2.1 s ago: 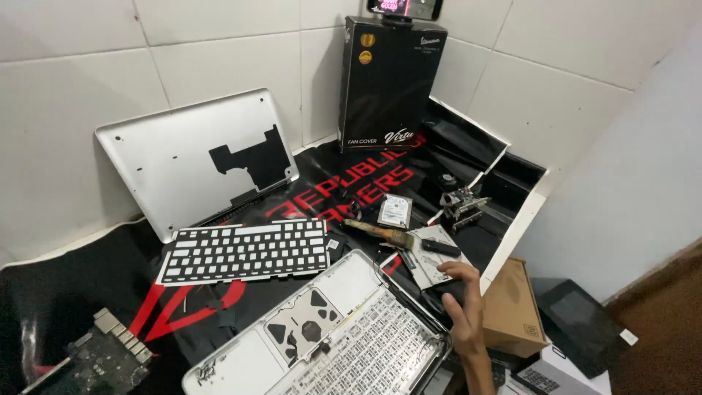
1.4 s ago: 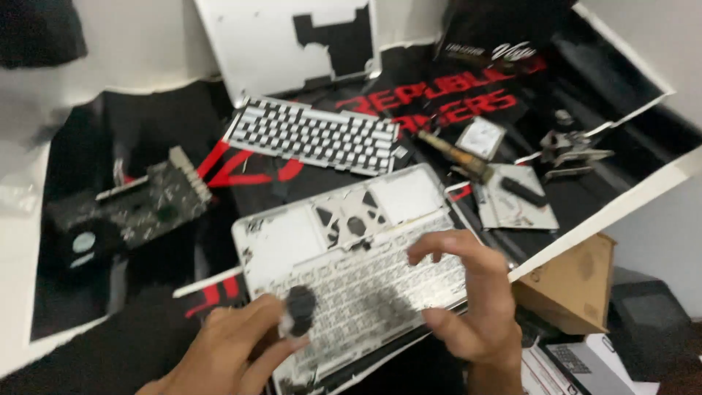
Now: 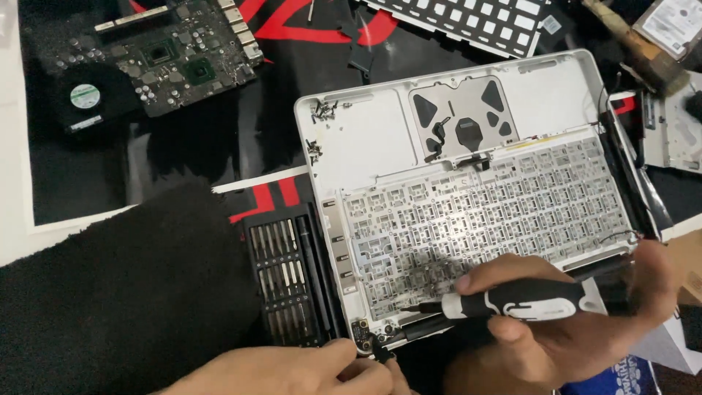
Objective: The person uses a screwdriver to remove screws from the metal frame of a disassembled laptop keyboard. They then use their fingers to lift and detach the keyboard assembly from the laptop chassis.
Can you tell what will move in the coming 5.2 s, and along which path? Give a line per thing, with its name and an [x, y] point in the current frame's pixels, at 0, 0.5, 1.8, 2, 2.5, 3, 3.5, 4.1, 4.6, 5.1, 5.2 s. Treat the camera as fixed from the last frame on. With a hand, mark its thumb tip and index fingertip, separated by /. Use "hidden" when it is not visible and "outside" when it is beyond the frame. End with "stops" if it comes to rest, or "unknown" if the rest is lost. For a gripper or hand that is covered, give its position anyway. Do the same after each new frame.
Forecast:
black and white precision screwdriver: [521, 302] [524, 250] [425, 182] [420, 179] [383, 204] hidden hidden [371, 185] [390, 167] [390, 168] [390, 172]
left hand: outside/[375, 376] [365, 392]/[382, 381] [348, 231]/[346, 191] [346, 231]/[347, 192] [343, 235]/[342, 196] [345, 234]/[344, 194] [366, 223]/[377, 221] [394, 240]/[396, 200] [386, 229]/[391, 207] [393, 228]/[368, 207] [387, 228]/[381, 213]
right hand: [497, 307]/[631, 255] [488, 253]/[595, 207] [398, 199]/[444, 117] [373, 211]/[465, 137] [384, 231]/[366, 219] [434, 212]/[405, 227] [334, 233]/[349, 179] [377, 248]/[361, 182] [382, 212]/[373, 137] [378, 223]/[370, 150] [383, 217]/[371, 141]

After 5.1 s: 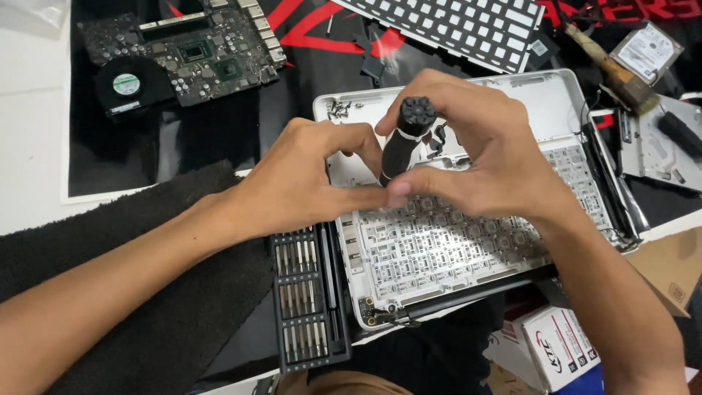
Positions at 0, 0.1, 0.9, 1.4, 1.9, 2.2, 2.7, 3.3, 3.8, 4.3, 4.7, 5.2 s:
black and white precision screwdriver: [403, 146] [403, 150] [402, 152] [395, 157] [351, 172] [379, 171] [329, 83] [271, 36] [270, 39] [280, 56] [283, 56] [284, 61]
left hand: [403, 201]/[381, 184] [398, 201]/[392, 190] [399, 205]/[383, 184] [403, 207]/[378, 190] [400, 211]/[392, 198] [407, 227]/[411, 193] [390, 155]/[393, 128] [368, 92]/[366, 74] [343, 80]/[343, 74] [349, 98]/[341, 78] [351, 100]/[343, 78] [353, 100]/[348, 79]
right hand: [392, 191]/[387, 128] [396, 186]/[390, 120] [396, 192]/[390, 127] [400, 192]/[393, 126] [406, 168]/[398, 141] [378, 208]/[375, 150] [421, 123]/[394, 115] [381, 136]/[384, 141] outside [543, 80]/[539, 73] [552, 65]/[552, 60] unknown

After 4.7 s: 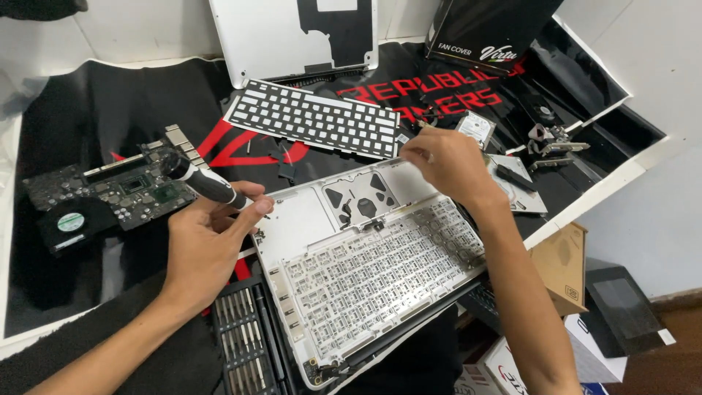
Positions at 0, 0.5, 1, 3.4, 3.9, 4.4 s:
black and white precision screwdriver: [211, 185] [212, 189] [213, 186] [232, 197] [241, 200] [235, 205]
left hand: [267, 205]/[260, 191] [269, 206]/[263, 192] [269, 205]/[264, 192] [279, 219]/[275, 201] [279, 219]/[276, 203] [282, 227]/[277, 212]

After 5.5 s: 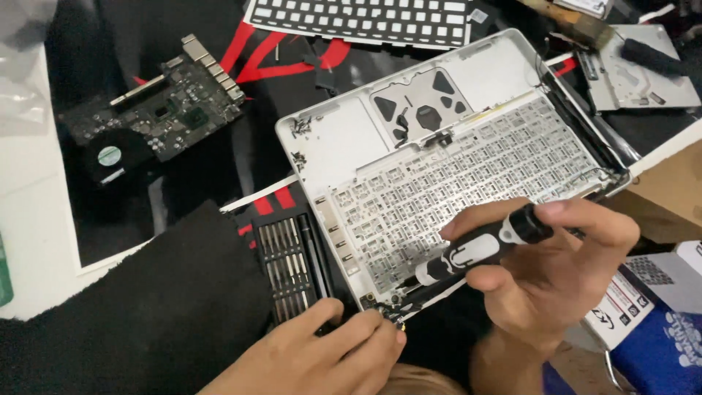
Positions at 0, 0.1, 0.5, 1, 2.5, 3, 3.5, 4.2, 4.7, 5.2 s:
black and white precision screwdriver: [474, 250] [458, 257] [450, 259] [444, 271] [426, 289] [425, 291] [422, 294] [410, 313] [415, 293] [336, 214]
left hand: [401, 347]/[387, 343] [381, 350]/[390, 331] [389, 355]/[382, 339] [391, 366]/[386, 345] [412, 309]/[412, 275] [409, 309]/[416, 277] [407, 319]/[419, 277] [401, 335]/[391, 290] [399, 311]/[414, 287] [366, 271]/[374, 243]
right hand: [473, 278]/[541, 215] [456, 283]/[523, 224] [449, 285]/[513, 234] [431, 296]/[508, 254] [408, 334]/[457, 282] [440, 319]/[461, 281] [426, 314]/[450, 286] [403, 353]/[430, 291] [430, 316]/[436, 281] [392, 270]/[390, 231]

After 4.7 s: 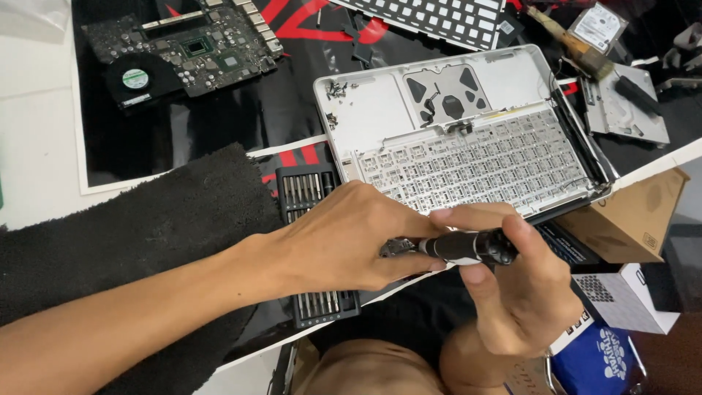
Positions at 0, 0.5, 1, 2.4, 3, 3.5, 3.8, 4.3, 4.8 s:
black and white precision screwdriver: [463, 247] [408, 162] [386, 135] [351, 88] [445, 209] [461, 192] [456, 191] [450, 206] [458, 179]
left hand: [440, 265]/[450, 248] [433, 215]/[436, 196] [423, 190]/[426, 178] [381, 136]/[388, 127] [427, 245]/[422, 210] [400, 222]/[401, 212] stops
right hand: [474, 268]/[513, 222] [432, 230]/[436, 195] [422, 209]/[420, 213] [507, 53]/[503, 56] [423, 245]/[424, 158] [443, 222]/[445, 143] [440, 219]/[439, 144] [438, 237]/[444, 174] [442, 206]/[448, 139]

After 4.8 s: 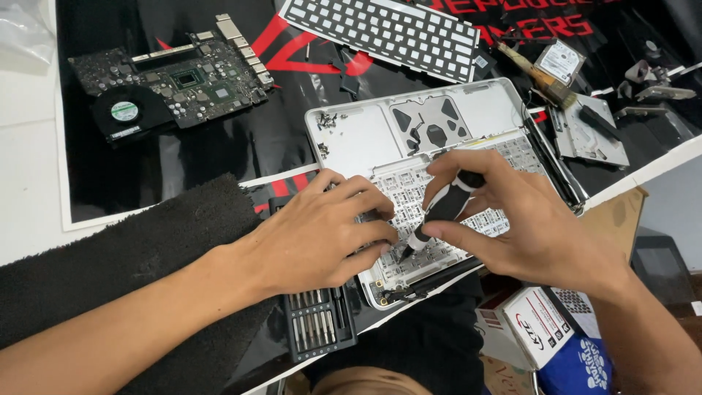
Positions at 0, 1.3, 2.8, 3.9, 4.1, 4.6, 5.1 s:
black and white precision screwdriver: [444, 208] [443, 238] [425, 254] [438, 239] [408, 205] [357, 207] [350, 203]
left hand: [389, 250]/[391, 242] [389, 250]/[389, 241] [426, 279]/[434, 251] [426, 274]/[443, 242] [423, 253]/[421, 227] [412, 224]/[412, 213] [400, 223]/[388, 235]
right hand: [431, 234]/[433, 171] [434, 264]/[448, 233] [443, 288]/[403, 238] [530, 259]/[411, 231] [470, 249]/[463, 149] [428, 237]/[424, 214] [442, 218]/[444, 212]

